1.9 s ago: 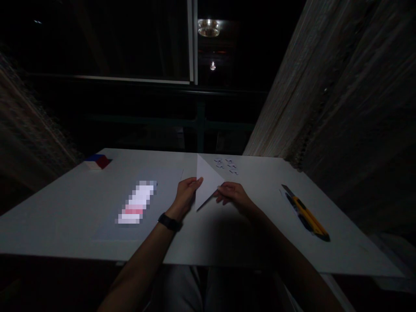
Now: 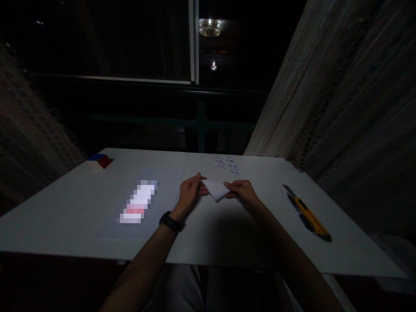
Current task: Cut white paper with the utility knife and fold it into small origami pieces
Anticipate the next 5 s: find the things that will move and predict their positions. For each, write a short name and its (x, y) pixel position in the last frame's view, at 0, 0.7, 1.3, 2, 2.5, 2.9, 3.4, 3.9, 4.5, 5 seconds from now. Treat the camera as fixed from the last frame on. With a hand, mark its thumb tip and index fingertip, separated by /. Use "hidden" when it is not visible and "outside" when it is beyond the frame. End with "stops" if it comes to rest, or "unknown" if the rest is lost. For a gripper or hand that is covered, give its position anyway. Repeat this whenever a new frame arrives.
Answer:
folded white paper triangle: (216, 190) (218, 195) (221, 204) (217, 207) (216, 200) (216, 199) (217, 200) stops
left hand: (204, 176)/(207, 180) (210, 184)/(207, 181) (212, 191)/(211, 187) (215, 189)/(213, 185) (217, 190)/(219, 181) (216, 189)/(219, 184) (217, 190)/(221, 185) (218, 192)/(221, 186) stops
right hand: (224, 184)/(228, 190) (225, 190)/(221, 187) (223, 201)/(221, 199) (213, 198)/(220, 204) (216, 191)/(217, 198) (219, 187)/(219, 193) (222, 185)/(223, 187) stops

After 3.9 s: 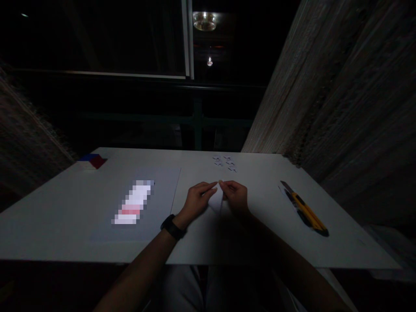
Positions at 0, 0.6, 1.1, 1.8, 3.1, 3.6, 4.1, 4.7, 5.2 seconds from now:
folded white paper triangle: (216, 199) (215, 200) (216, 201) (213, 196) (219, 214) (219, 213) (217, 207) (219, 210) (218, 200)
left hand: (216, 190)/(219, 184) (216, 190)/(219, 186) (217, 192)/(220, 187) (212, 187)/(210, 182) (213, 200)/(214, 196) (211, 192)/(211, 192) (208, 184)/(207, 186) (215, 194)/(213, 195) (209, 189)/(209, 190)
right hand: (219, 182)/(220, 187) (220, 183)/(221, 186) (222, 182)/(223, 187) (212, 189)/(214, 192) (215, 207)/(222, 210) (215, 204)/(223, 208) (214, 200)/(220, 204) (215, 205)/(223, 208) (225, 197)/(221, 192)

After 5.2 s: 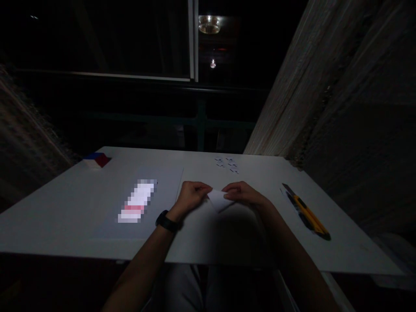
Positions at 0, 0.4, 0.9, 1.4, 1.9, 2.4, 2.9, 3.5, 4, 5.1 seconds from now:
folded white paper triangle: (220, 200) (221, 184) (220, 185) (217, 183) (219, 184) (220, 184) (219, 185) (218, 185) (219, 184) (222, 184)
left hand: (212, 189)/(211, 191) (208, 183)/(209, 182) (209, 182)/(208, 182) (205, 180)/(205, 181) (207, 181)/(207, 181) (208, 182)/(208, 181) (206, 182)/(207, 182) (205, 181)/(205, 181) (208, 181)/(206, 179) (211, 184)/(209, 180)
right hand: (227, 197)/(223, 193) (218, 188)/(219, 179) (215, 189)/(218, 183) (216, 195)/(217, 188) (216, 193)/(219, 183) (219, 187)/(221, 181) (216, 190)/(220, 182) (216, 194)/(219, 187) (219, 191)/(219, 188) (223, 192)/(222, 184)

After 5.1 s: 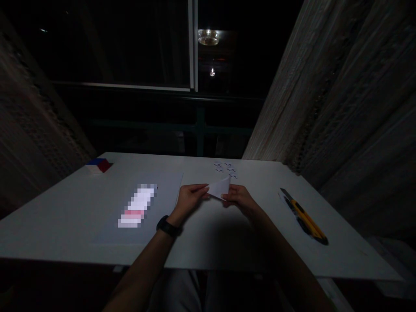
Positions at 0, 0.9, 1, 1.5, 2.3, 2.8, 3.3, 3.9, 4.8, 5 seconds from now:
left hand: (210, 189)/(208, 185) (213, 197)/(213, 191) (213, 197)/(213, 192) (212, 193)/(211, 189) (213, 192)/(210, 189) (213, 193)/(211, 188) (213, 193)/(212, 191) (208, 189)/(205, 187) (210, 190)/(207, 187) (211, 191)/(208, 188)
right hand: (222, 197)/(220, 189) (220, 194)/(221, 184) (219, 194)/(221, 184) (220, 192)/(224, 181) (220, 192)/(227, 179) (220, 192)/(227, 179) (220, 193)/(226, 179) (218, 194)/(225, 184) (217, 193)/(221, 191) (216, 193)/(219, 186)

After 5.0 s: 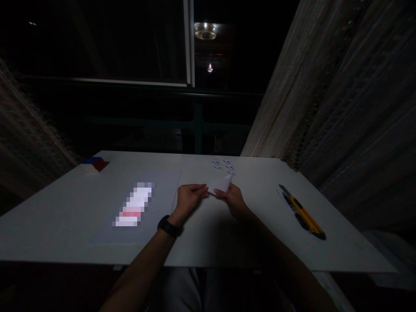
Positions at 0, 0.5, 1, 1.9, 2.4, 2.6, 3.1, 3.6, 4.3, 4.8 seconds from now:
folded white paper triangle: (220, 185) (218, 184) (217, 185) (219, 188) (219, 189) (219, 189) (220, 190) (221, 191) stops
right hand: (215, 191)/(218, 184) (219, 188)/(223, 189) (221, 186)/(226, 191) (225, 183)/(228, 189) (227, 182)/(232, 188) (228, 182)/(232, 187) (228, 181)/(234, 188) (230, 182)/(238, 187) (233, 183)/(240, 184) (233, 183)/(236, 183)

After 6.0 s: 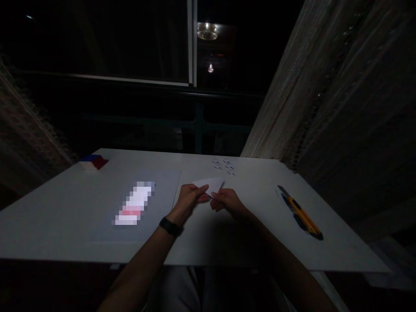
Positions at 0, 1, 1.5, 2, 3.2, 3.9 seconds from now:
folded white paper triangle: (211, 185) (213, 190) (221, 183) (210, 194) (212, 200) (217, 207)
left hand: (210, 187)/(203, 192) (206, 182)/(204, 179) (206, 183)/(204, 181) (210, 189)/(208, 190) (204, 182)/(203, 188) (216, 201)/(213, 201)
right hand: (211, 194)/(213, 200) (221, 191)/(222, 199) (221, 184)/(218, 188) (214, 195)/(217, 200) (216, 192)/(221, 199) (216, 193)/(218, 198)

